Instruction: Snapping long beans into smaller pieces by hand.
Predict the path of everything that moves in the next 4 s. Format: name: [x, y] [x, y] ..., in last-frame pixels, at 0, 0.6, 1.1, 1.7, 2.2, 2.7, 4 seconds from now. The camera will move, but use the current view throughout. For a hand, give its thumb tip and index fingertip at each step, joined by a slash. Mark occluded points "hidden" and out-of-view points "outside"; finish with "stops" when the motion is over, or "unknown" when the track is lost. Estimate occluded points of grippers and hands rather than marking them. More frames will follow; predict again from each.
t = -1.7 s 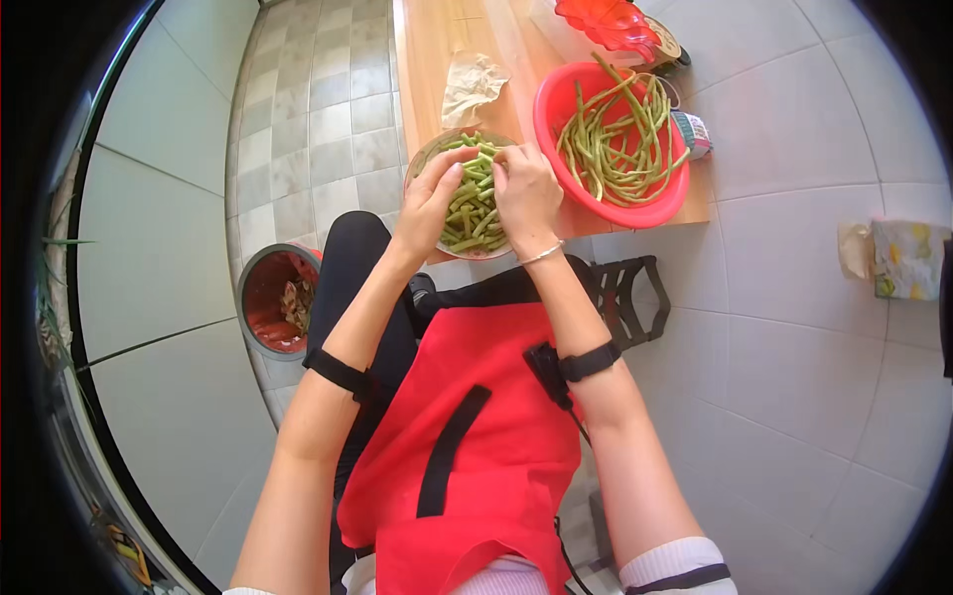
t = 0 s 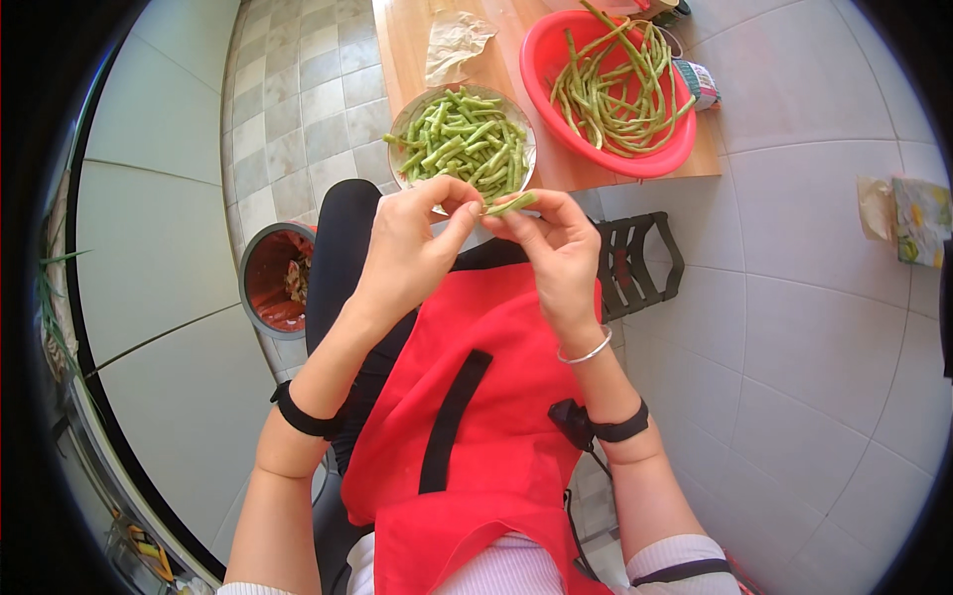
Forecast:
long green bean: hidden hidden [670, 100] [666, 80] [764, 83] [659, 286] [468, 323]
left hand: [471, 205]/[466, 203] [269, 256]/[263, 259] [277, 276]/[272, 276] [274, 271]/[264, 263] [281, 237]/[274, 239] [366, 250]/[363, 220] [373, 286]/[372, 293]
right hand: [508, 211]/[510, 193] [483, 154]/[490, 135] [416, 159]/[426, 139] [648, 98]/[658, 98] [790, 55]/[793, 56] [677, 228]/[670, 202] [491, 337]/[491, 322]

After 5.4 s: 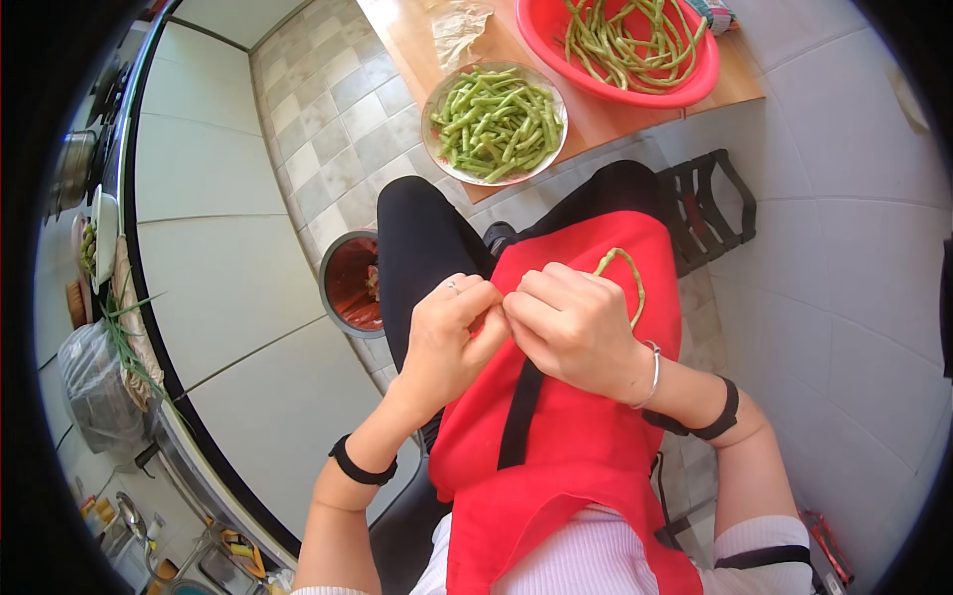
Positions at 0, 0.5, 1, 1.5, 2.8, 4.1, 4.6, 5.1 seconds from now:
long green bean: [608, 260] [598, 263] [609, 278] [581, 282] [584, 274] [583, 272] [589, 275] [568, 265]
left hand: [497, 310]/[491, 310] [486, 285]/[499, 303] [397, 259]/[411, 270] [333, 282]/[331, 293] [505, 291]/[505, 274] [471, 180]/[474, 173] [554, 259]/[550, 223] [520, 273]/[533, 251]
right hand: [520, 317]/[525, 313] [513, 288]/[511, 278] [558, 258]/[564, 244] [544, 274]/[546, 260] [539, 292]/[549, 284] [538, 282]/[545, 270] [550, 270]/[561, 236] [556, 270]/[562, 267]

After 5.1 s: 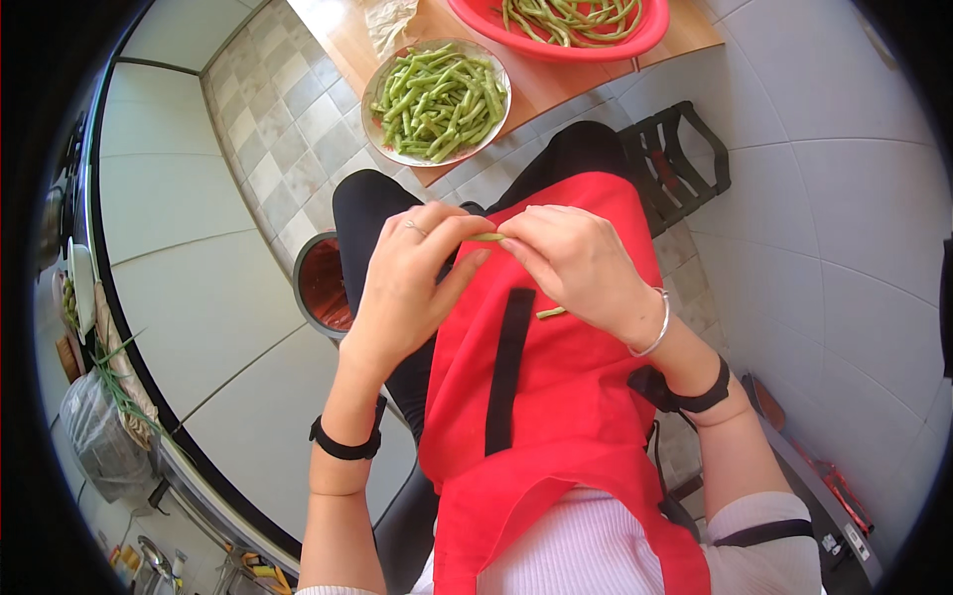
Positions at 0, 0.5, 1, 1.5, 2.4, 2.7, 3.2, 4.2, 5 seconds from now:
long green bean: [521, 237] [517, 245] [540, 240] [531, 241] [509, 252] [504, 265] [502, 247] [539, 234] [497, 249]
left hand: [472, 252]/[481, 227] [476, 246]/[476, 256] [428, 146]/[433, 143] [493, 211]/[489, 199] [474, 261]/[479, 244] [478, 275]/[475, 267] [480, 247]/[488, 255] [497, 218]/[497, 200] [473, 259]/[475, 249]
right hand: [509, 243]/[516, 239] [499, 254]/[506, 253] [520, 235]/[522, 231] [515, 241]/[512, 200] [506, 260]/[514, 252] [506, 267]/[512, 262] [500, 254]/[509, 251] [534, 236]/[525, 214] [504, 254]/[519, 252]

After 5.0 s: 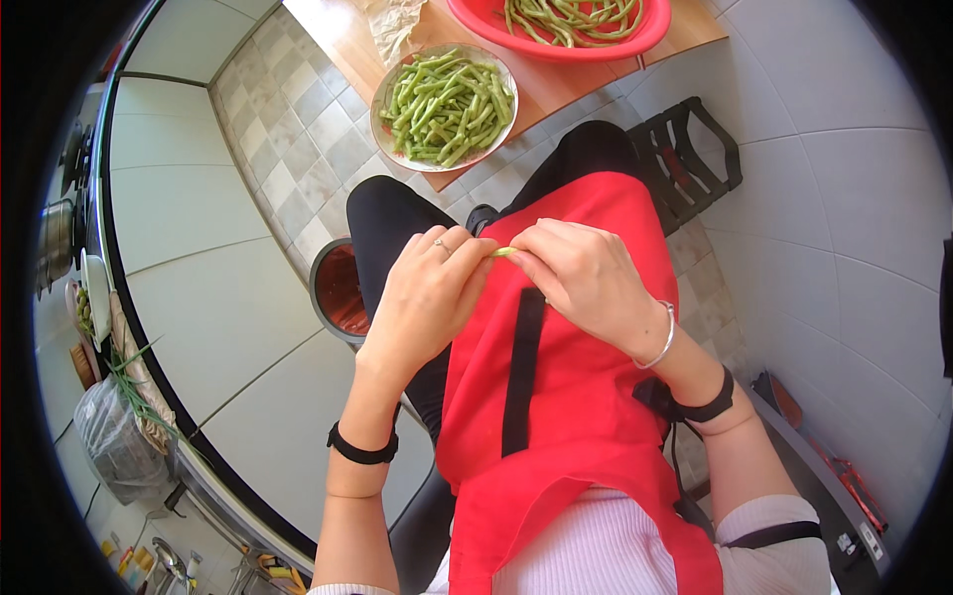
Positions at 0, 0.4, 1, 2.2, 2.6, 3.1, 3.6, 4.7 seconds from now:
long green bean: [509, 251] [501, 258] [561, 250] [504, 254] [505, 264] [502, 254] [557, 241] [495, 239]
left hand: [485, 262]/[488, 252] [482, 256]/[481, 258] [431, 138]/[434, 131] [477, 260]/[481, 241] [485, 274]/[486, 266] [488, 256]/[492, 251] [430, 114]/[432, 104] [466, 240]/[463, 222]
right hand: [516, 256]/[531, 254] [507, 264]/[516, 257] [535, 242]/[539, 235] [514, 265]/[522, 253] [513, 270]/[518, 258] [511, 255]/[518, 250] [538, 239]/[545, 232] [515, 252]/[526, 242]

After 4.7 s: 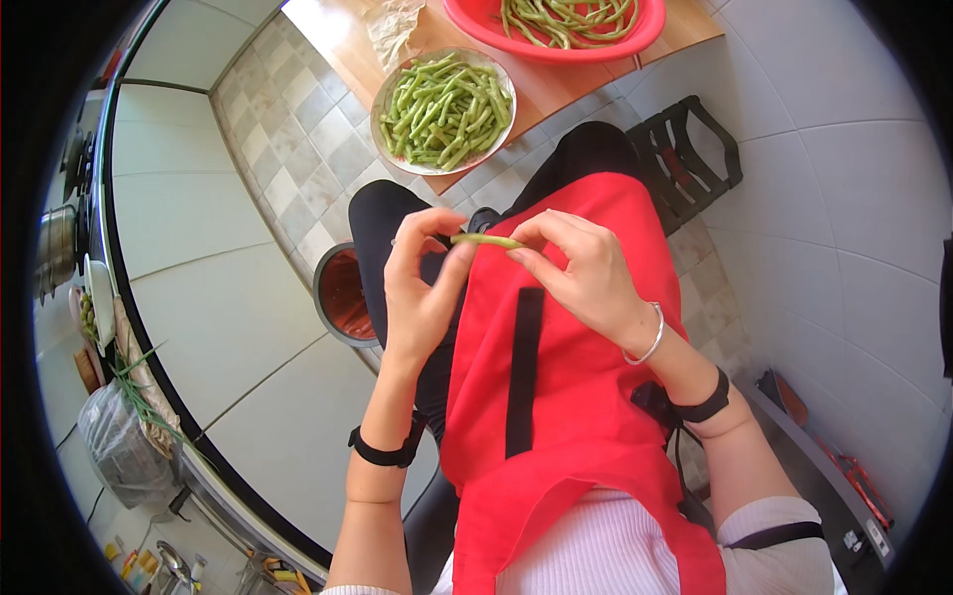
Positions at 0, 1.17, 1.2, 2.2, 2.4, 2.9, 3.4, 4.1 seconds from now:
long green bean: [494, 241] [498, 241] [504, 238] [525, 238] [518, 246] [508, 263] [507, 282] [555, 189]
left hand: [466, 242]/[463, 224] [483, 236]/[490, 252] [470, 225]/[480, 244] [514, 243]/[514, 232] [485, 241]/[484, 233] [491, 272]/[492, 254] [497, 291]/[492, 287] [484, 203]/[500, 210]
right hand: [515, 253]/[526, 243] [510, 252]/[522, 257] [513, 249]/[524, 253] [528, 244]/[535, 242] [514, 256]/[522, 249] [517, 270]/[525, 261] [516, 287]/[523, 281] [545, 194]/[540, 184]

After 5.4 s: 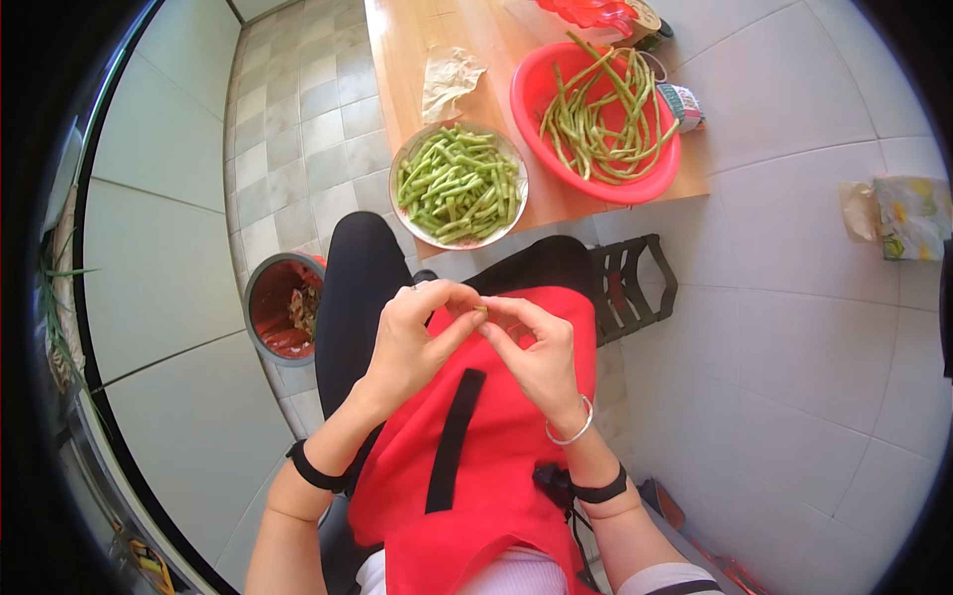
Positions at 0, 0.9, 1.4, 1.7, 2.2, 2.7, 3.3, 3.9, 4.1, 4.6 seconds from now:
long green bean: [484, 311] [482, 377] [482, 376] [483, 368] [482, 366] [477, 360] [485, 350] [493, 197] [503, 171] hidden
left hand: [474, 315]/[470, 302] [463, 384]/[462, 378] [461, 380]/[460, 373] [458, 374]/[458, 367] [460, 373]/[468, 349] [451, 364]/[454, 356] [442, 356]/[436, 353] [247, 311]/[237, 306] [244, 329]/[233, 320] [256, 308]/[247, 301]
right hand: [484, 321]/[485, 293] [494, 381]/[494, 371] [493, 378]/[494, 370] [487, 375]/[491, 366] [491, 371]/[492, 362] [489, 367]/[488, 357] [484, 357]/[477, 344] [489, 201]/[496, 192] [497, 176]/[502, 168] [485, 153]/[485, 151]

